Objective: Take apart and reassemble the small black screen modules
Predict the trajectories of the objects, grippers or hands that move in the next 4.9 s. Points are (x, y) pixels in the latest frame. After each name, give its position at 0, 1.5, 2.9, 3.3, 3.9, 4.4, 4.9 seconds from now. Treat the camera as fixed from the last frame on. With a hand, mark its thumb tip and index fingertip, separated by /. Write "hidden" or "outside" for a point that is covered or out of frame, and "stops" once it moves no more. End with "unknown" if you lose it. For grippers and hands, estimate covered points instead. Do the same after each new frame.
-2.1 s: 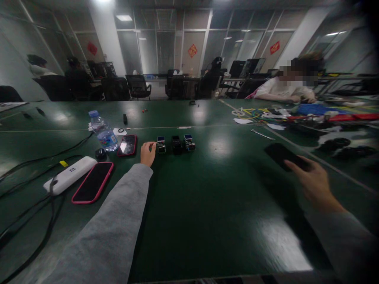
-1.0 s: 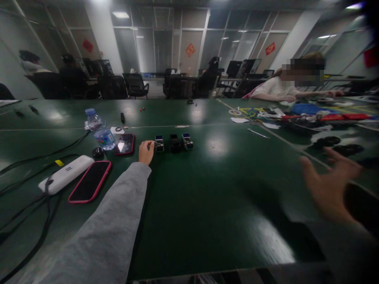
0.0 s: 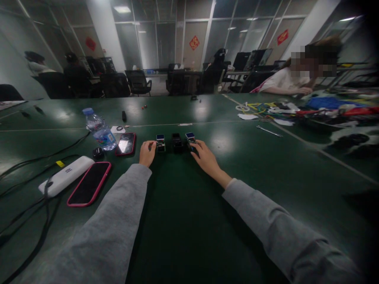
right hand: (194, 152)/(191, 145) (195, 152)/(191, 143) (195, 152)/(192, 147) (194, 152)/(192, 147) (201, 146)/(200, 142) (196, 147)/(201, 143) (204, 144)/(201, 145)

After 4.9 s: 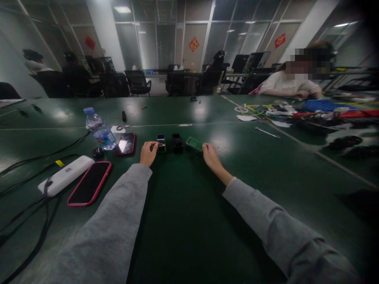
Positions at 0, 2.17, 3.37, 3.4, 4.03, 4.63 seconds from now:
black plastic module case: (364, 207) hidden hidden hidden hidden (291, 165)
green circuit board with small screen: (195, 144) hidden hidden hidden hidden (294, 161)

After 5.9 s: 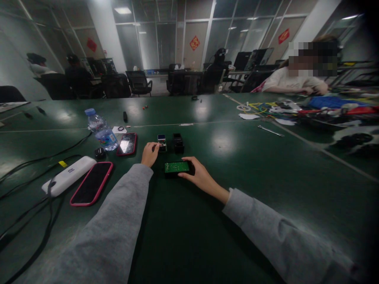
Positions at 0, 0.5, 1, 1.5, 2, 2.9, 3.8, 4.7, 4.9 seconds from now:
right hand: (181, 175)/(183, 160) (181, 174)/(183, 162) (181, 174)/(182, 166) (181, 176)/(181, 165) (181, 177)/(179, 165) (181, 176)/(183, 164) (181, 176)/(184, 166) (194, 152)/(192, 148) (185, 146)/(184, 140)

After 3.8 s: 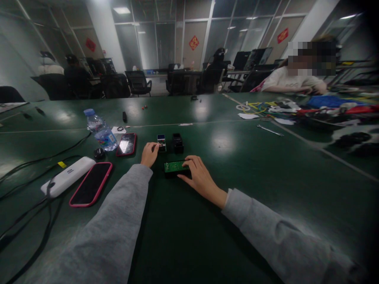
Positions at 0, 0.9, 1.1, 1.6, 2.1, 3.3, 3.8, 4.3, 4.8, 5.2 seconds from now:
black plastic module case: (178, 143) (178, 143) (178, 142) (180, 141) (187, 140) hidden hidden (376, 204) hidden hidden
green circuit board with small screen: (161, 143) (161, 143) (161, 143) (161, 143) (161, 143) (161, 143) (161, 143) (163, 143) (167, 142) (169, 142)
right hand: (181, 176)/(183, 166) (194, 153)/(191, 148) (185, 146)/(184, 140) (181, 146)/(179, 138) (189, 140)/(192, 136) unknown

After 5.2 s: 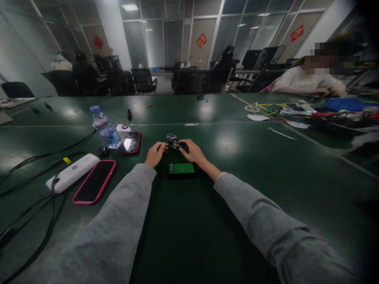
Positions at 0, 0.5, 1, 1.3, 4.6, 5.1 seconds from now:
green circuit board with small screen: (174, 142) (177, 143) (183, 141) (184, 141) hidden (213, 149)
right hand: (181, 149)/(179, 142) (188, 143)/(184, 141) (194, 142)/(191, 141) (196, 141)/(194, 142) unknown

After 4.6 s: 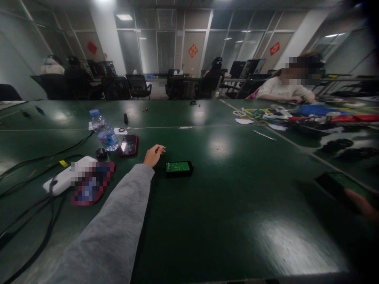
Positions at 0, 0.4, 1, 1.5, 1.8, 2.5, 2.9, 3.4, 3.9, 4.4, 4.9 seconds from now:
black plastic module case: hidden (206, 151) (197, 146) stops
green circuit board with small screen: hidden (206, 149) (197, 144) (197, 144) (197, 144) (197, 144) (197, 144) (197, 144) (197, 144) stops
left hand: (162, 147)/(165, 149) (162, 147)/(164, 149) (162, 147)/(165, 148) (175, 173)/(171, 160) (170, 167)/(168, 159) (167, 164)/(166, 159) stops

